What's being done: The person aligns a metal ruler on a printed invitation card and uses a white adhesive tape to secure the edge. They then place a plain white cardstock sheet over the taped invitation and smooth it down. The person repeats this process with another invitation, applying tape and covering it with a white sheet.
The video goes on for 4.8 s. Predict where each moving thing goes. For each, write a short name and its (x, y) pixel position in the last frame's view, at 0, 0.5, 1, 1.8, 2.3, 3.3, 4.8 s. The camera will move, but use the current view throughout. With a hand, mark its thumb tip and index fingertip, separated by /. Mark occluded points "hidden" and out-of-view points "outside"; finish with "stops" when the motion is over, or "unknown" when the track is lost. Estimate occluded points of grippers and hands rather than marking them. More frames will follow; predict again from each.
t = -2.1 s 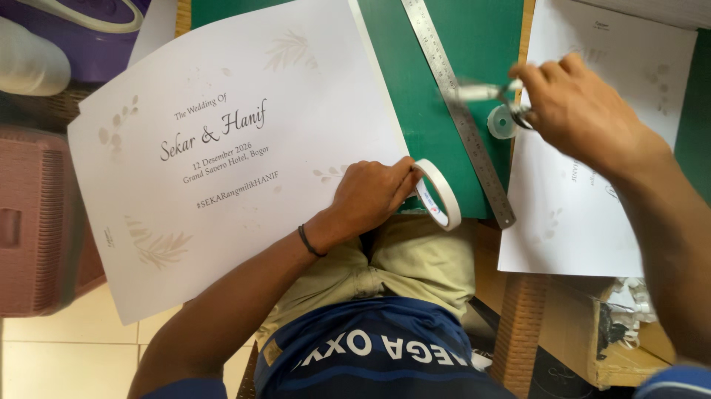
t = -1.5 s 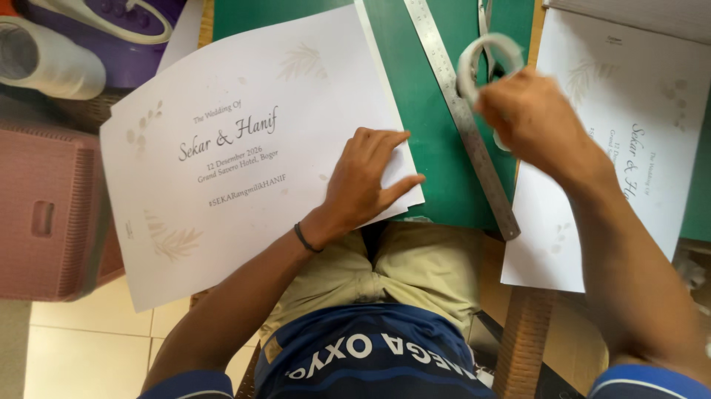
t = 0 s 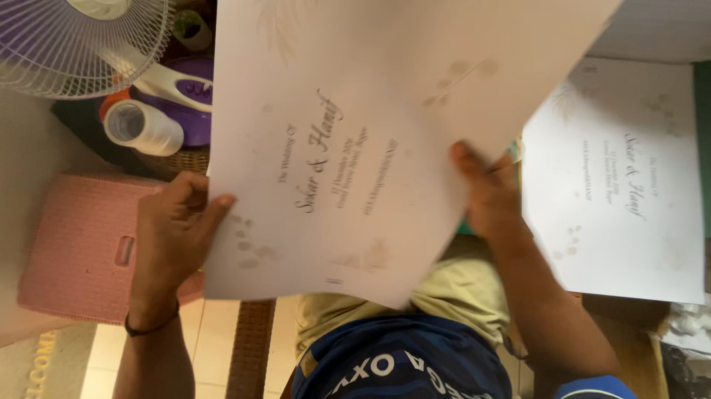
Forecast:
printed wedding invitation sheets: (355, 144) (404, 178) (419, 231) (416, 249) (377, 192) (374, 168) (380, 169)
left hand: (228, 194)/(218, 187) (294, 213)/(227, 178) (268, 219)/(225, 195) (217, 222)/(226, 242) (183, 101)/(199, 129) (308, 69)/(298, 44) (313, 113)/(289, 85)
right hand: (458, 153)/(452, 144) (574, 212)/(576, 188) (655, 220)/(625, 198) outside/(684, 194) (569, 52)/(553, 86) (342, 65)/(333, 60) (291, 67)/(296, 68)

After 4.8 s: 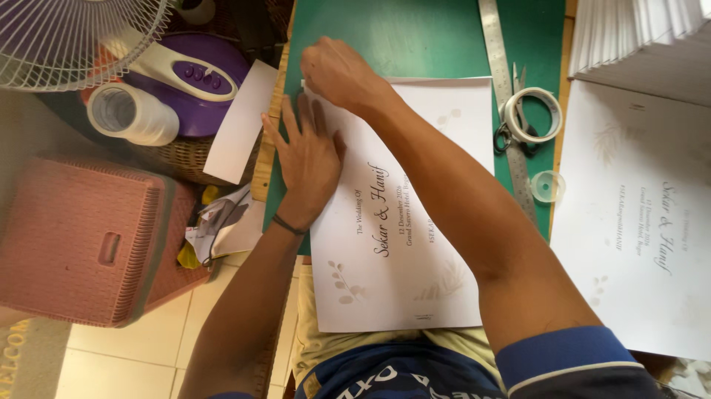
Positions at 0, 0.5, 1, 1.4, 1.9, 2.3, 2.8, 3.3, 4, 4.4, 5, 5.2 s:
printed wedding invitation sheets: (400, 205) (395, 195) (396, 201) (398, 203) (397, 212) (393, 211) (394, 208) (394, 210) (390, 220) (410, 85) (395, 208) (399, 208)
white tape backing strip: hidden (397, 80) (396, 82) (415, 111) hidden hidden hidden hidden hidden hidden hidden hidden
left hand: (335, 134)/(312, 101) (340, 132)/(312, 100) (340, 133)/(311, 101) (342, 133)/(311, 102) (347, 134)/(312, 109) (343, 131)/(309, 104) (334, 130)/(308, 102) (342, 121)/(337, 91) (336, 128)/(286, 89) (295, 113)/(299, 96) (318, 123)/(314, 112) (329, 121)/(314, 100)
right hand: (315, 78)/(320, 78) (306, 72)/(302, 63) (311, 82)/(316, 77) (444, 154)/(445, 146) (664, 285)/(673, 282) (653, 190)/(659, 171) (353, 99)/(354, 75) (387, 108)/(391, 101) (399, 127)/(409, 89) (412, 196)/(395, 184) (438, 68)/(463, 22) (382, 86)/(378, 79)

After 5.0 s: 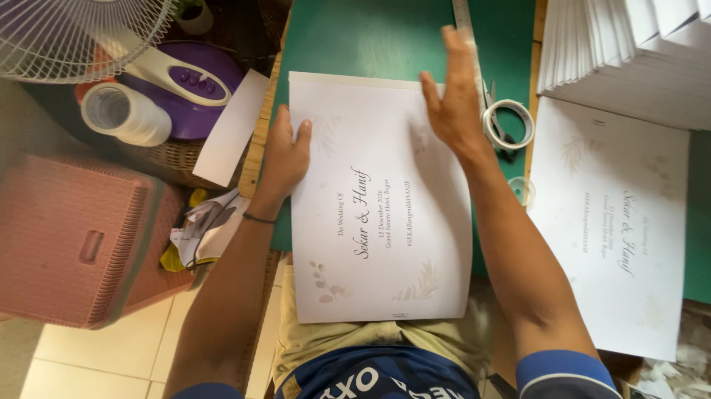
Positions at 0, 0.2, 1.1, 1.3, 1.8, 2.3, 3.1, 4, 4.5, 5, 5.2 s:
printed wedding invitation sheets: (380, 205) (384, 207) (384, 206) (384, 208) (387, 203) (387, 200) (387, 206) (376, 206) (367, 196) (360, 196) (366, 197)
white tape backing strip: (372, 81) (372, 81) hidden hidden hidden (367, 85) (418, 102) (471, 128) (466, 180) (467, 197) (479, 204)
left hand: (309, 123)/(306, 113) (320, 121)/(306, 101) (319, 122)/(303, 94) (317, 126)/(300, 99) (326, 135)/(302, 107) (332, 135)/(303, 103) (334, 137)/(302, 105) (327, 139)/(297, 107) stops
right hand: (421, 76)/(443, 35) (371, 92)/(367, 85) (437, 99)/(443, 105) (422, 117)/(427, 120) (309, 86)/(312, 84) (305, 80)/(309, 72) (384, 117)/(392, 112) (476, 112)/(470, 113) (460, 117)/(454, 116) (426, 151)/(426, 152) (432, 177)/(425, 171)

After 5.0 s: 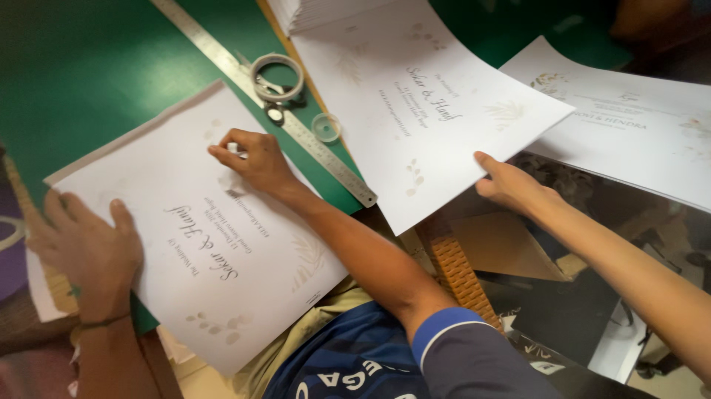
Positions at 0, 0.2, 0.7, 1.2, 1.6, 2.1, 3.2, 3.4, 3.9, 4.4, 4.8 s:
white tape backing strip: (231, 172) (242, 171) (287, 207) (295, 220) (297, 217) (297, 215) hidden hidden hidden hidden (458, 103)
left hand: (117, 209)/(63, 203) (111, 206)/(55, 201) (112, 206)/(50, 198) (110, 212)/(53, 201) stops
right hand: (211, 150)/(218, 149) (232, 168)/(226, 166) (283, 216)/(274, 220) (288, 221)/(280, 220) (287, 218)/(282, 221) (285, 217)/(280, 219) (337, 206)/(350, 227) (350, 228)/(380, 243) (354, 239)/(384, 251) (424, 131)/(418, 158) (446, 94)/(447, 107)

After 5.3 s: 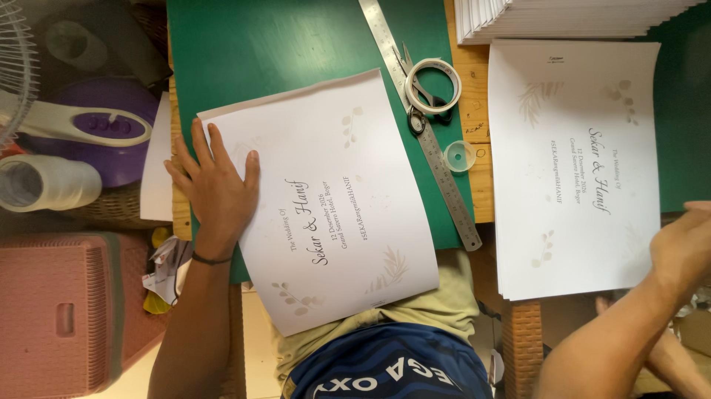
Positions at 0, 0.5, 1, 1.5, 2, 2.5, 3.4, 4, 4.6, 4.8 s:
printed wedding invitation sheets: (325, 206) (326, 209) (331, 212) (334, 208) (330, 209) (326, 207) (290, 146) stops
metal ruler: (421, 125) (421, 125) (421, 125) (421, 125) (421, 125) (421, 125) (354, 129) (306, 138) (312, 149) (321, 150)
left hand: (253, 157)/(208, 128) (256, 159)/(212, 131) (252, 155)/(208, 130) (259, 155)/(220, 127) (252, 142)/(243, 112) (327, 210)/(306, 170) (327, 276)/(313, 193) (288, 76)/(257, 32) (288, 76)/(258, 32) (291, 69)/(267, 41)
right hand: (697, 222)/(685, 226) (644, 181)/(670, 165) (360, 73)/(354, 69) (363, 77)/(358, 67) (297, 120)/(297, 107) (336, 237)/(346, 195) (412, 279)/(395, 229) (348, 264)/(351, 231) (352, 270)/(356, 217) (348, 267)/(359, 212)

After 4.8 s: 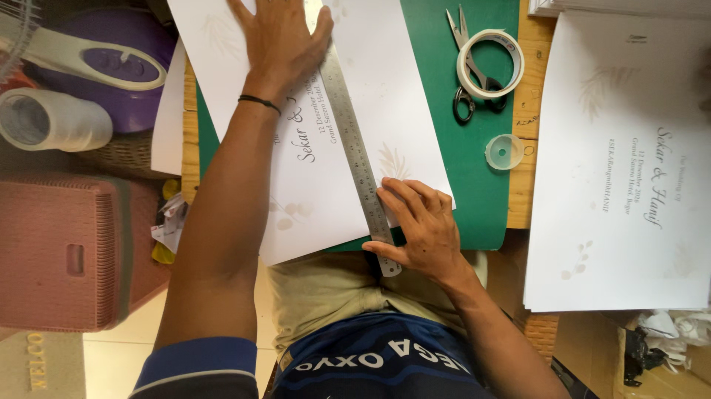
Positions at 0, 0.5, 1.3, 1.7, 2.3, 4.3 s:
printed wedding invitation sheets: (314, 111) (314, 111) (323, 112) (327, 111) (330, 108) (293, 114)
metal ruler: (347, 116) (349, 125) (357, 127) (363, 125) (347, 128) (340, 128)
left hand: (325, 18)/outside (350, 58)/outside (354, 131)/(320, 20) (355, 130)/(331, 41) (334, 92)/(291, 23) (365, 187)/(334, 90)
right hand: (363, 249)/(382, 192) (365, 240)/(377, 199) (478, 121)/(398, 123) outside (390, 301)/(386, 248) unknown

